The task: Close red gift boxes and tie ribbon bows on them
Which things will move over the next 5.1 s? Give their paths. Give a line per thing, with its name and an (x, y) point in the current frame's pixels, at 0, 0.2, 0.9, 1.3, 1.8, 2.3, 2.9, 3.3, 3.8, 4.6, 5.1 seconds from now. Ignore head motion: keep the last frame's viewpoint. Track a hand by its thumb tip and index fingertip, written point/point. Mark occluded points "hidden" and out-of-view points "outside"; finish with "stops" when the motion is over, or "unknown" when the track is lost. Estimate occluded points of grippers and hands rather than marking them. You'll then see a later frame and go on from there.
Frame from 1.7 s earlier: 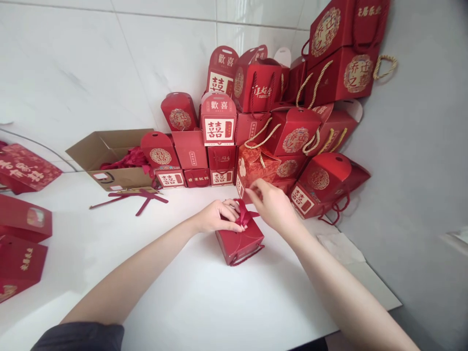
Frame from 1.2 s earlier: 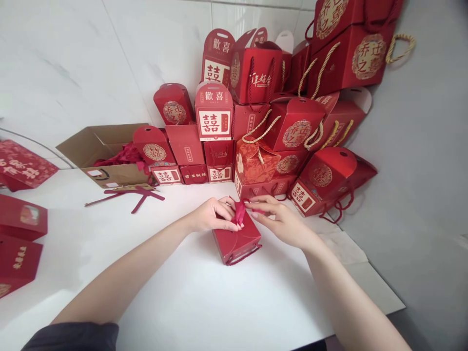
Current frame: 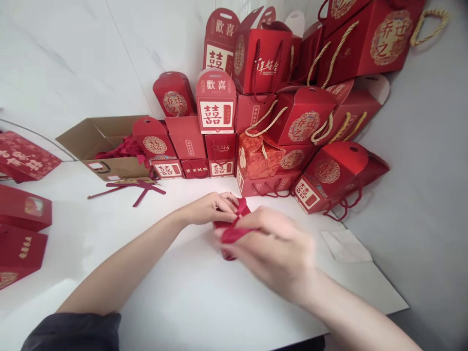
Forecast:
small red gift box with cord handle: (231, 228) (240, 228) (235, 236) (238, 234) (237, 233) (237, 234) (233, 235) (240, 237) (238, 233) stops
red satin ribbon: (238, 222) (233, 223) (222, 229) (233, 221) (240, 220) (235, 221) (229, 225) (247, 233) (242, 239) (243, 234) (239, 231)
left hand: (240, 219)/(235, 230) (239, 219)/(243, 225) (237, 228)/(229, 229) (239, 229)/(235, 231) (239, 230)/(237, 230) (239, 229)/(235, 232) (237, 225)/(238, 226) (236, 223)/(239, 226) (235, 218)/(238, 219) stops
right hand: (230, 239)/(223, 244) (189, 266)/(195, 281) (246, 217)/(230, 221) (247, 212)/(249, 215) (286, 207)/(270, 213) (246, 214)/(248, 216) (249, 241)/(244, 245) (247, 212)/(241, 213) (243, 218)/(241, 219) (253, 217)/(246, 214) (252, 218)/(245, 216)

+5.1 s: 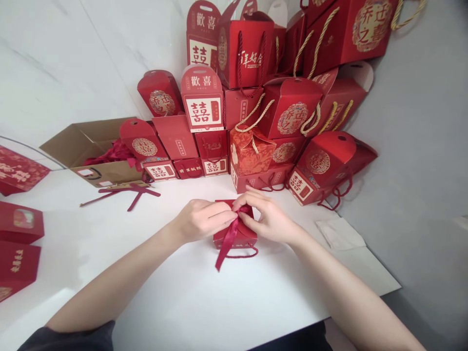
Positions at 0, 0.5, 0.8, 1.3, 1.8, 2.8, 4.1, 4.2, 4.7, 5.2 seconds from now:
red satin ribbon: (233, 228) (233, 226) (244, 209) (248, 213) (239, 214) (235, 214) (235, 221) stops
left hand: (231, 218)/(235, 215) (232, 218)/(234, 216) (231, 217)/(235, 216) (228, 216)/(236, 217) (231, 217)/(232, 214) (222, 224)/(205, 221) (224, 216)/(214, 223) (220, 222)/(211, 224) (221, 233)/(211, 233) (207, 233)/(203, 229)
right hand: (246, 214)/(238, 212) (246, 216)/(237, 198) (285, 196)/(269, 189) (256, 190)/(255, 221) (239, 213)/(250, 219) (249, 202)/(257, 210) (253, 214)/(260, 226) (254, 217)/(265, 225) stops

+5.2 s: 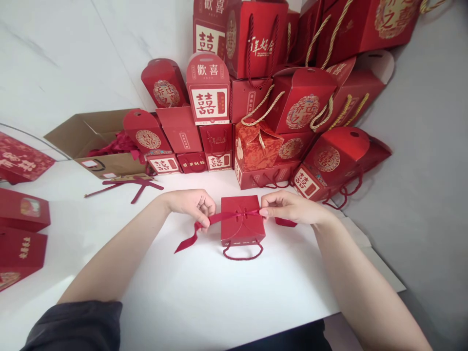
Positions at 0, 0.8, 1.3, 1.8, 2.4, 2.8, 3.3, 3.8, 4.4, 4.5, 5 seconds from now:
small red gift box with cord handle: (242, 220) (236, 223) (235, 223) (234, 224) (234, 224) (233, 222) stops
red satin ribbon: (239, 214) (236, 211) (232, 211) (226, 216) (228, 212) (233, 212) (232, 211) (234, 215) (234, 213) (234, 212) (237, 210)
left hand: (210, 227)/(206, 223) (235, 207)/(236, 209) (239, 218)/(239, 209) (238, 220)/(240, 211) (237, 215)/(237, 208) (211, 218)/(211, 215) (216, 227)/(208, 221) (213, 228)/(202, 223) (213, 219)/(215, 218) (222, 214)/(227, 214) (238, 212)/(240, 211)
right hand: (259, 213)/(269, 219) (254, 213)/(263, 219) (260, 211)/(260, 217) (239, 212)/(228, 209) (241, 204)/(245, 208) (266, 211)/(270, 221) (255, 225)/(259, 231) (253, 215)/(265, 226) (252, 212)/(261, 219) stops

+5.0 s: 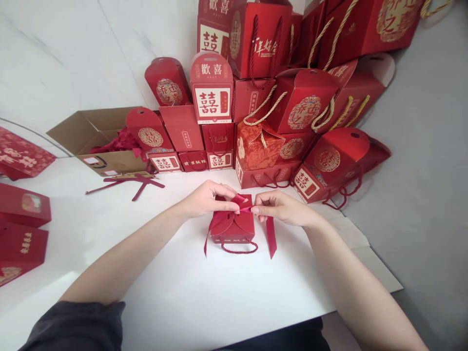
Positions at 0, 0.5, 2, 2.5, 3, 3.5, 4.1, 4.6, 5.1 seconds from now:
red satin ribbon: (238, 208) (233, 210) (227, 211) (226, 215) (238, 205) (243, 211) (246, 214) (240, 209) (237, 207)
left hand: (239, 210)/(241, 209) (238, 218)/(239, 209) (236, 203)/(230, 206) (239, 208)/(228, 206) (231, 209)/(239, 205) (231, 206)/(231, 210) (232, 206)/(231, 211) (234, 206)/(234, 208) (231, 201)/(224, 208)
right hand: (252, 210)/(260, 217) (257, 208)/(253, 212) (240, 206)/(240, 206) (245, 211)/(239, 216) (241, 211)/(243, 208) (242, 206)/(242, 206) (244, 208)/(245, 208) (238, 205)/(239, 207) (239, 204)/(241, 209)

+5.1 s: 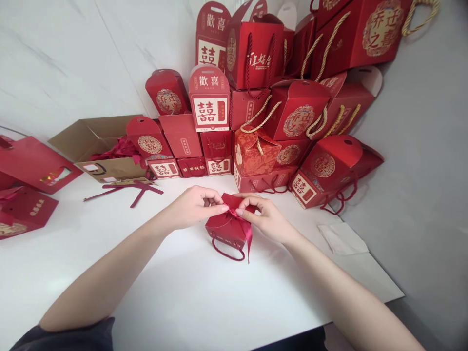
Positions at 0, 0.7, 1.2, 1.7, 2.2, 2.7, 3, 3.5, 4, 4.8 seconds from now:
left hand: (229, 208)/(223, 214) (215, 209)/(219, 204) (219, 220)/(218, 219) (210, 215)/(222, 222) (214, 211)/(225, 210) (212, 210)/(227, 217) (213, 211)/(222, 207) (222, 207)/(210, 216) (239, 215)/(218, 217) (229, 205)/(214, 218)
right hand: (237, 211)/(240, 216) (249, 207)/(250, 208) (245, 213)/(250, 214) (246, 207)/(245, 214) (245, 208)/(250, 218) (244, 208)/(247, 219) (245, 209)/(248, 220) (243, 210)/(246, 219) (241, 203)/(246, 217) (255, 233)/(264, 249)

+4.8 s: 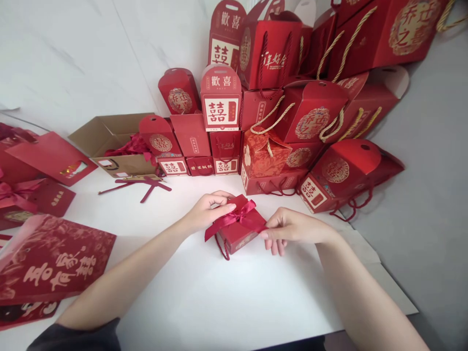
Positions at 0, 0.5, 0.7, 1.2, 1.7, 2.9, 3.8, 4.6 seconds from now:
small red gift box with cord handle: (238, 224) (240, 225) (239, 226) (240, 226) (240, 225) (239, 229) (239, 221) (229, 229)
left hand: (236, 205)/(221, 217) (238, 208)/(221, 215) (242, 222)/(222, 218) (243, 226)/(220, 220) (239, 230)/(219, 220) (236, 211)/(212, 216) (235, 210)/(210, 215) (235, 217)/(209, 212)
right hand: (262, 235)/(269, 251) (272, 246)/(282, 259) (275, 223)/(272, 226) (251, 211)/(254, 221) (253, 208)/(260, 221) (267, 241)/(284, 249) (211, 253)/(203, 235) (261, 244)/(259, 254)

